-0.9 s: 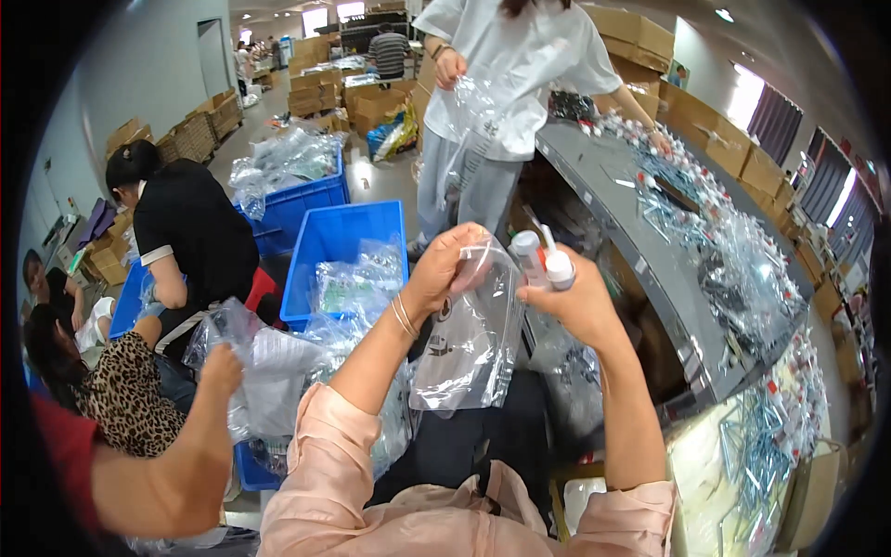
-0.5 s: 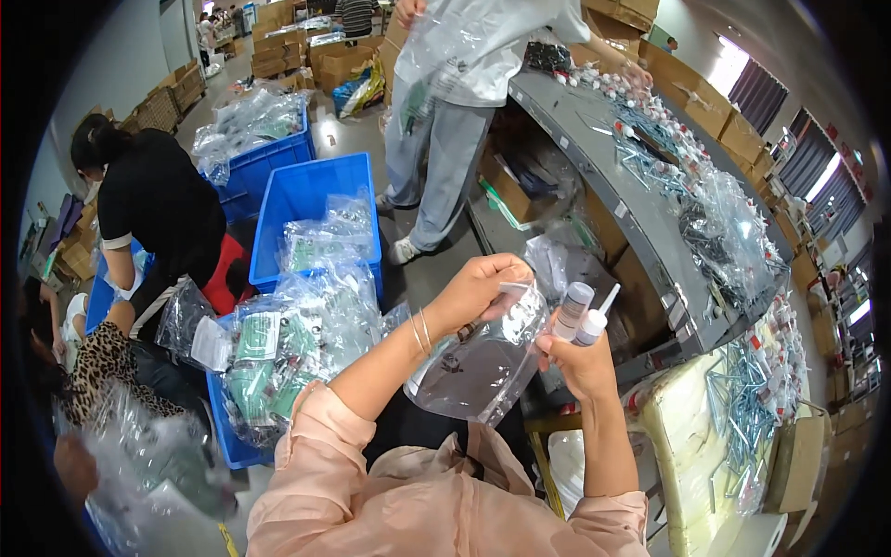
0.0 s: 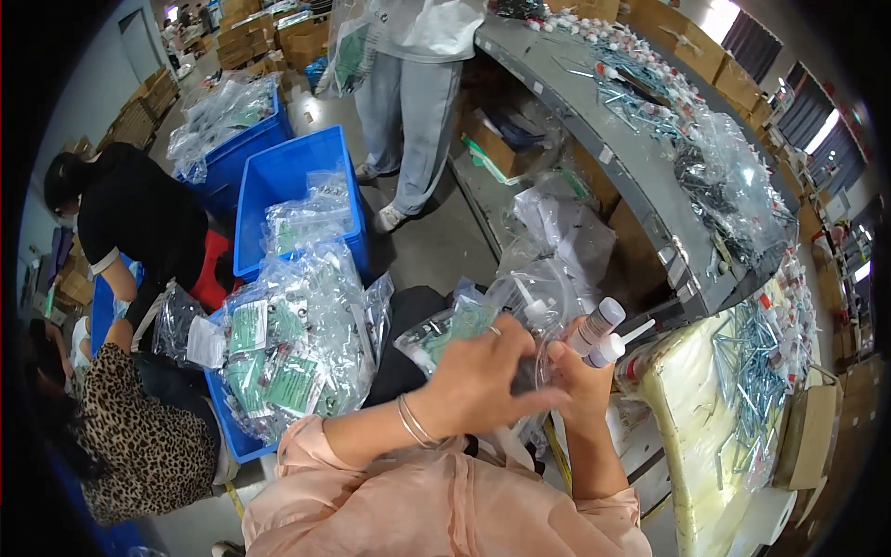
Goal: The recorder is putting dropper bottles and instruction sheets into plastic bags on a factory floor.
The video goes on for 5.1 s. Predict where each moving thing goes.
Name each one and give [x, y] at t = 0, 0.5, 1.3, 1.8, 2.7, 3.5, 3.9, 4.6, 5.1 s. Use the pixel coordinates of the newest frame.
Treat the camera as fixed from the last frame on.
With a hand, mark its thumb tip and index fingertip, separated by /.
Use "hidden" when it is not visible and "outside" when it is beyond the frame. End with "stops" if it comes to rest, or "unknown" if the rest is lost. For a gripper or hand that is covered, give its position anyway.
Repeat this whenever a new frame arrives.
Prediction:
clear plastic bag with green instruction sheet: [473, 331] [508, 360] [442, 361] [190, 323] hidden hidden hidden hidden hidden
clear plastic bag with green instruction sheet: hidden hidden hidden hidden [337, 240] [297, 198] [374, 221] [503, 377] [502, 373]
dropper bottle with white nozzle: [540, 317] [595, 361] [461, 322] hidden hidden hidden hidden hidden hidden
dropper bottle with red label: [597, 324] [617, 377] [509, 322] [615, 283] [546, 316] [523, 301] [504, 215] [588, 312] [604, 294]
dropper bottle with white nozzle: [604, 352] [635, 398] [531, 342] [641, 330] [563, 327] [546, 315] [536, 248] [617, 325] [631, 317]
left hand: [537, 366]/[526, 347] [452, 320]/[446, 326] [448, 283]/[436, 291] [114, 237]/[126, 243] [342, 231]/[337, 229] [290, 155]/[281, 162] [338, 140]/[342, 155] [485, 360]/[482, 332] [494, 385]/[472, 385]
right hand: [554, 345]/[568, 337] [588, 394]/[606, 381] [494, 364]/[494, 327] [554, 326]/[575, 263] [537, 336]/[535, 323] [513, 326]/[517, 309] [483, 264]/[493, 222] [555, 343]/[569, 308] [575, 329]/[594, 290]

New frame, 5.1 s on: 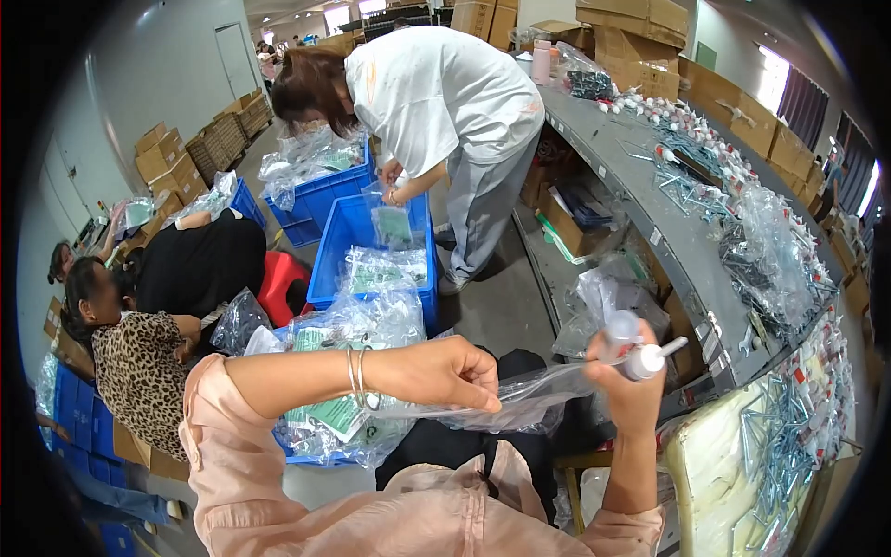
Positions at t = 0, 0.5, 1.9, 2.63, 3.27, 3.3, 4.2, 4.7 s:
clear plastic bag with green instruction sheet: [508, 400] [484, 416] [500, 469] [531, 419] [505, 362] [503, 346] [380, 296] [383, 287]
dropper bottle with red label: [618, 337] [506, 433] hidden hidden hidden hidden hidden hidden
dropper bottle with white nozzle: [643, 362] [554, 439] hidden [558, 452] [647, 466] [661, 467] [598, 432] [542, 346]
left hand: [499, 409]/[480, 408] [500, 417]/[487, 416] [580, 433]/[564, 417] [550, 363]/[562, 346] [519, 255]/[505, 237] [500, 233]/[483, 216] [408, 254]/[402, 256] [391, 294]/[384, 293]
right hand: [586, 367]/[610, 334] [523, 429]/[525, 402] [533, 475]/[520, 461] [579, 448]/[575, 431] [625, 416]/[627, 385] [643, 413]/[651, 382] [573, 432]/[579, 411] [516, 352]/[517, 339]

